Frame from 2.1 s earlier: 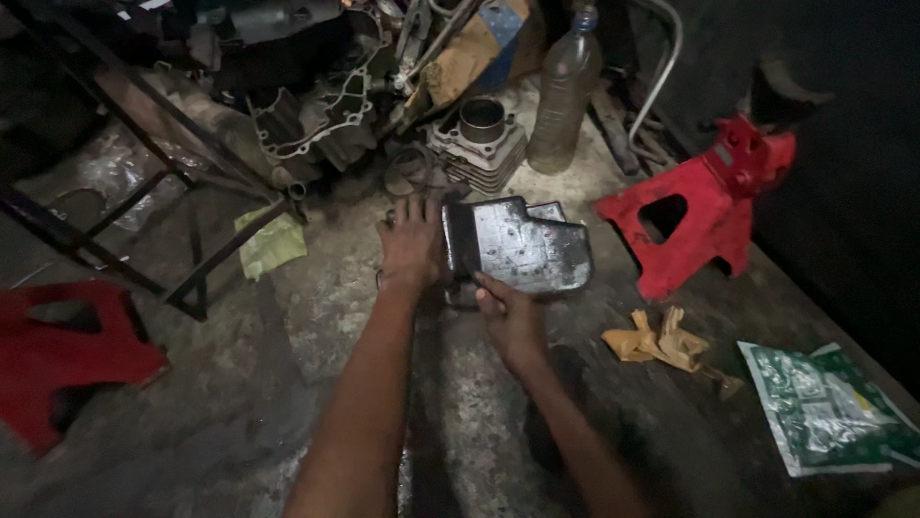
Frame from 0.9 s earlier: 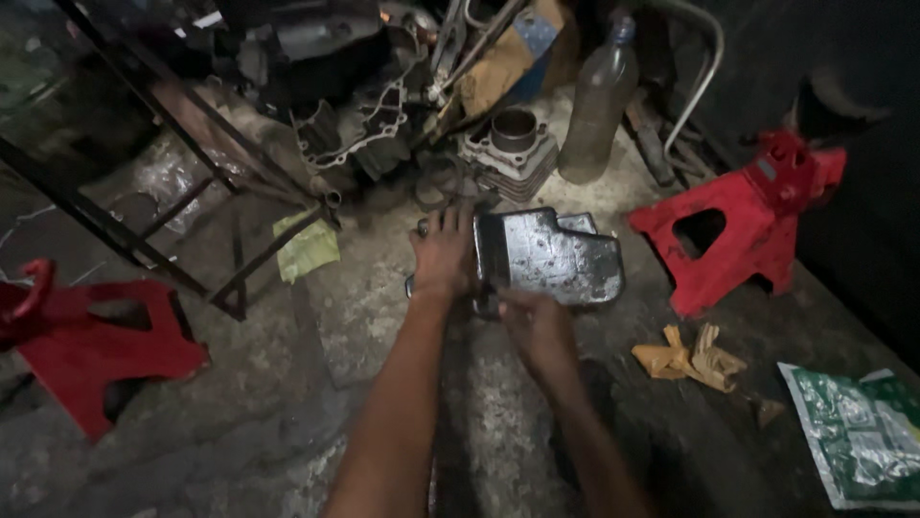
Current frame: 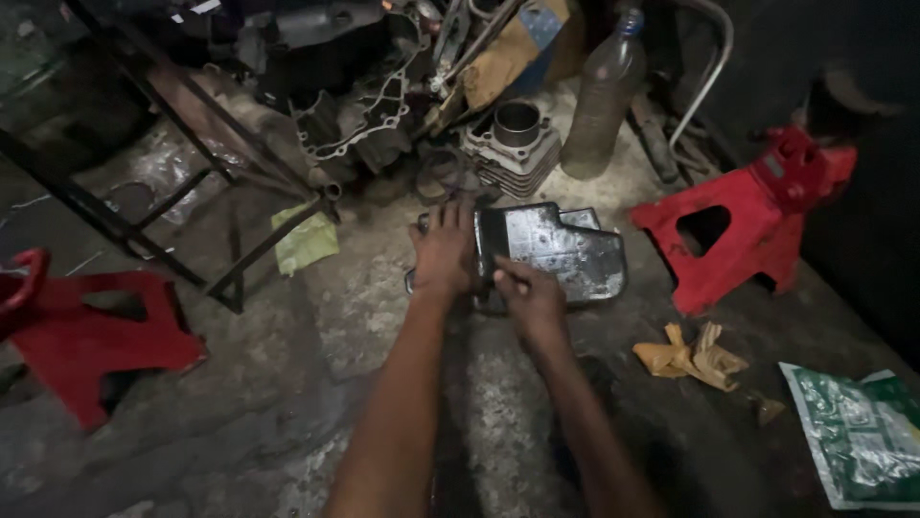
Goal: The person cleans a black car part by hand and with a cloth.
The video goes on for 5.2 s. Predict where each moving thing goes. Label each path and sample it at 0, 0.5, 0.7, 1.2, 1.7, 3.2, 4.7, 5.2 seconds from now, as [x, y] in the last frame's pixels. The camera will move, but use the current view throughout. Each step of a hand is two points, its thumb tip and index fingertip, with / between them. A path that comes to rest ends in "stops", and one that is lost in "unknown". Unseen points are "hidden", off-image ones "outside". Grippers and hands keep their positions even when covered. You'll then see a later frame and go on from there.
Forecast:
flat metal scraper blade: [503, 272] [508, 296] [510, 285] [507, 280] [504, 295] [507, 266] [506, 277] [505, 278]
left hand: [480, 271]/[463, 200] [478, 247]/[465, 199] [470, 272]/[463, 207] [458, 272]/[460, 208] [475, 280]/[465, 209] [482, 287]/[465, 210] [483, 290]/[463, 209] [491, 285]/[463, 202]
right hand: [499, 276]/[502, 260] [503, 299]/[502, 281] [507, 291]/[507, 274] [505, 287]/[504, 270] [503, 302]/[502, 283] [504, 274]/[503, 253] [507, 284]/[507, 266] [501, 285]/[504, 267]

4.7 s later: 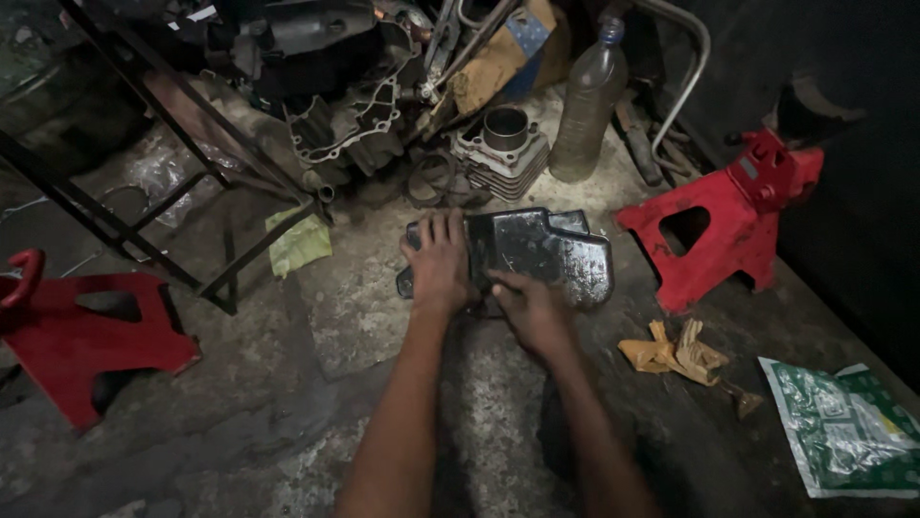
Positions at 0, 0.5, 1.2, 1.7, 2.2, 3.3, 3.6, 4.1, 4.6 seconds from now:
flat metal scraper blade: [494, 282] [494, 283] [485, 286] [484, 286] [487, 274] [477, 267] [479, 270] [479, 285] [480, 267]
right hand: [496, 288]/[495, 271] [490, 289]/[493, 272] [485, 293]/[485, 275] [487, 292]/[486, 277] [485, 284]/[487, 270] [475, 276]/[481, 260] [475, 273]/[480, 257] [475, 289]/[481, 273] [478, 277]/[484, 262]

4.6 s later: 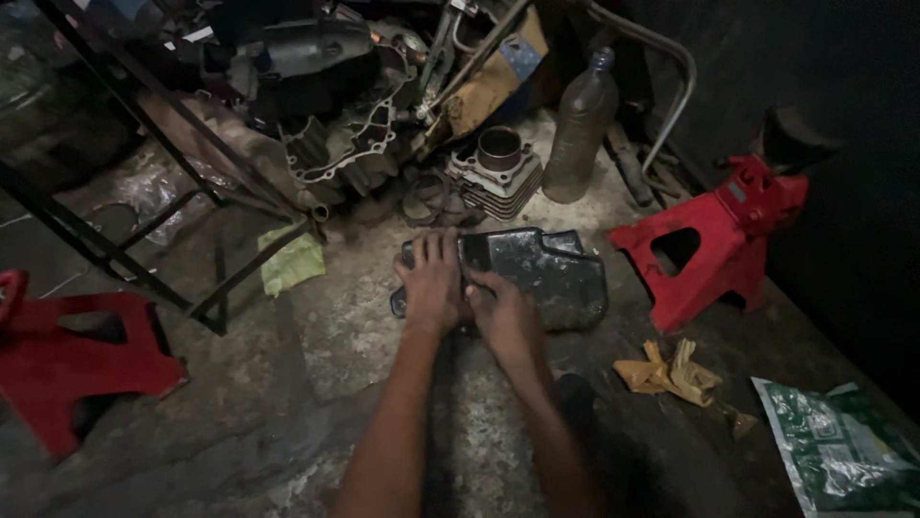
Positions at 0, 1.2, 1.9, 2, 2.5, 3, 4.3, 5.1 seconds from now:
flat metal scraper blade: [474, 282] [480, 280] [476, 288] [478, 295] [474, 287] [476, 288] [483, 279] [477, 260]
left hand: [474, 293]/[450, 225] [469, 300]/[445, 229] [462, 300]/[445, 229] [469, 304]/[445, 233] [465, 297]/[448, 227] [469, 300]/[445, 231] [467, 290]/[442, 231] [446, 280]/[455, 216]
right hand: [472, 291]/[478, 277] [477, 287]/[480, 273] [471, 292]/[475, 275] [472, 300]/[476, 283] [472, 294]/[476, 279] [473, 294]/[477, 277] [484, 289]/[475, 266] [483, 271]/[476, 247]

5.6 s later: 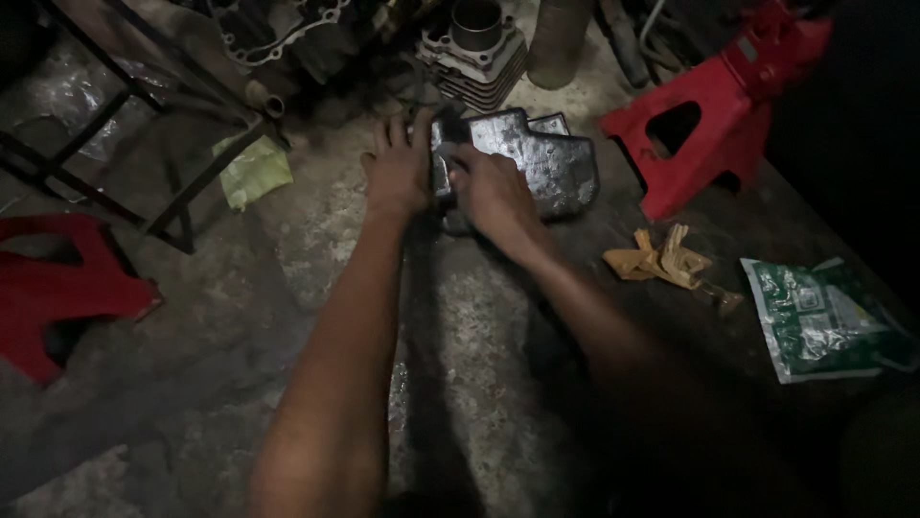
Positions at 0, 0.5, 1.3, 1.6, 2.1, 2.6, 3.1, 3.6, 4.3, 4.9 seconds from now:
flat metal scraper blade: [451, 161] [451, 175] [463, 164] [453, 164] [457, 171] [459, 166] [487, 220] [479, 209] [482, 233] [471, 218]
left hand: [432, 183]/[424, 109] [444, 191]/[423, 111] [445, 191]/[426, 110] [444, 184]/[426, 109] [443, 189]/[420, 108] [427, 192]/[418, 112] [432, 207]/[420, 113] [429, 199]/[426, 112] [437, 213]/[424, 117] [436, 206]/[428, 110]
right hand: [452, 175]/[448, 152] [452, 186]/[447, 158] [463, 174]/[461, 151] [453, 179]/[450, 155] [453, 178]/[454, 160] [452, 180]/[462, 165] [477, 235]/[478, 206] [465, 213]/[471, 195] [473, 243]/[483, 235] [453, 231]/[475, 196]

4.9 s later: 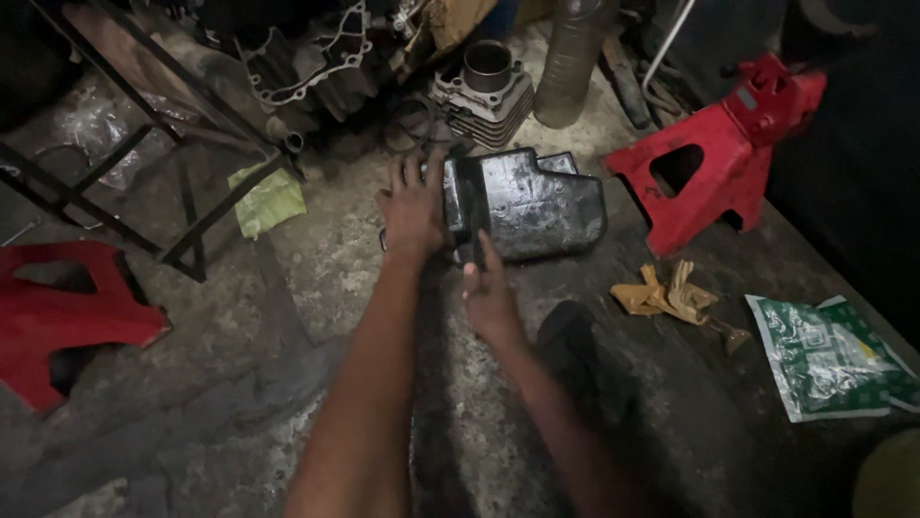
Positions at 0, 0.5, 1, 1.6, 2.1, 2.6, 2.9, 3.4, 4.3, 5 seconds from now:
flat metal scraper blade: [477, 252] [481, 257] [477, 249] [453, 255] [466, 244] [451, 250] [463, 253] [460, 248] [464, 243] [474, 232]
right hand: [460, 265]/[481, 231] [466, 268]/[475, 234] [463, 270]/[478, 224] [449, 267]/[465, 222] [451, 251]/[471, 222] [441, 258]/[462, 223] [450, 253]/[478, 227] [438, 274]/[476, 223] [448, 265]/[448, 255] [448, 263]/[452, 246]

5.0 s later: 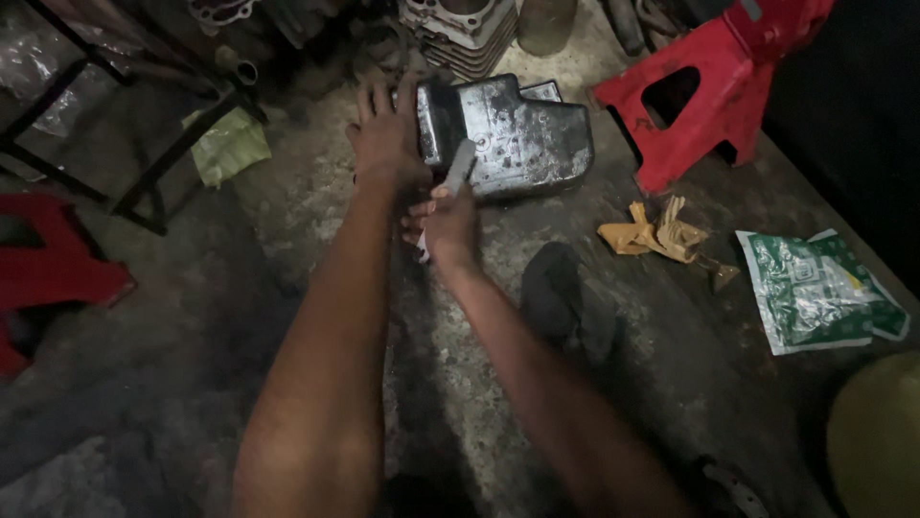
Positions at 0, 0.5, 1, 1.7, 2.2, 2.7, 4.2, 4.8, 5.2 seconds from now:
flat metal scraper blade: [456, 174] [453, 178] [451, 167] [462, 191] [489, 191] [466, 179] [460, 130] [462, 147] [458, 156]
left hand: [424, 175]/[405, 72] [422, 180]/[404, 75] [421, 175]/[406, 73] [418, 182]/[399, 74] [414, 182]/[400, 80] [422, 175]/[400, 75] [429, 158]/[395, 68] [436, 168]/[397, 82] [414, 151]/[399, 71]
right hand: [429, 209]/[433, 190] [443, 205]/[437, 196] [435, 195]/[433, 190] [456, 202]/[465, 169] [482, 204]/[489, 185] [462, 185]/[458, 160] [458, 144]/[453, 117] [458, 157]/[455, 127] [453, 166]/[451, 135]

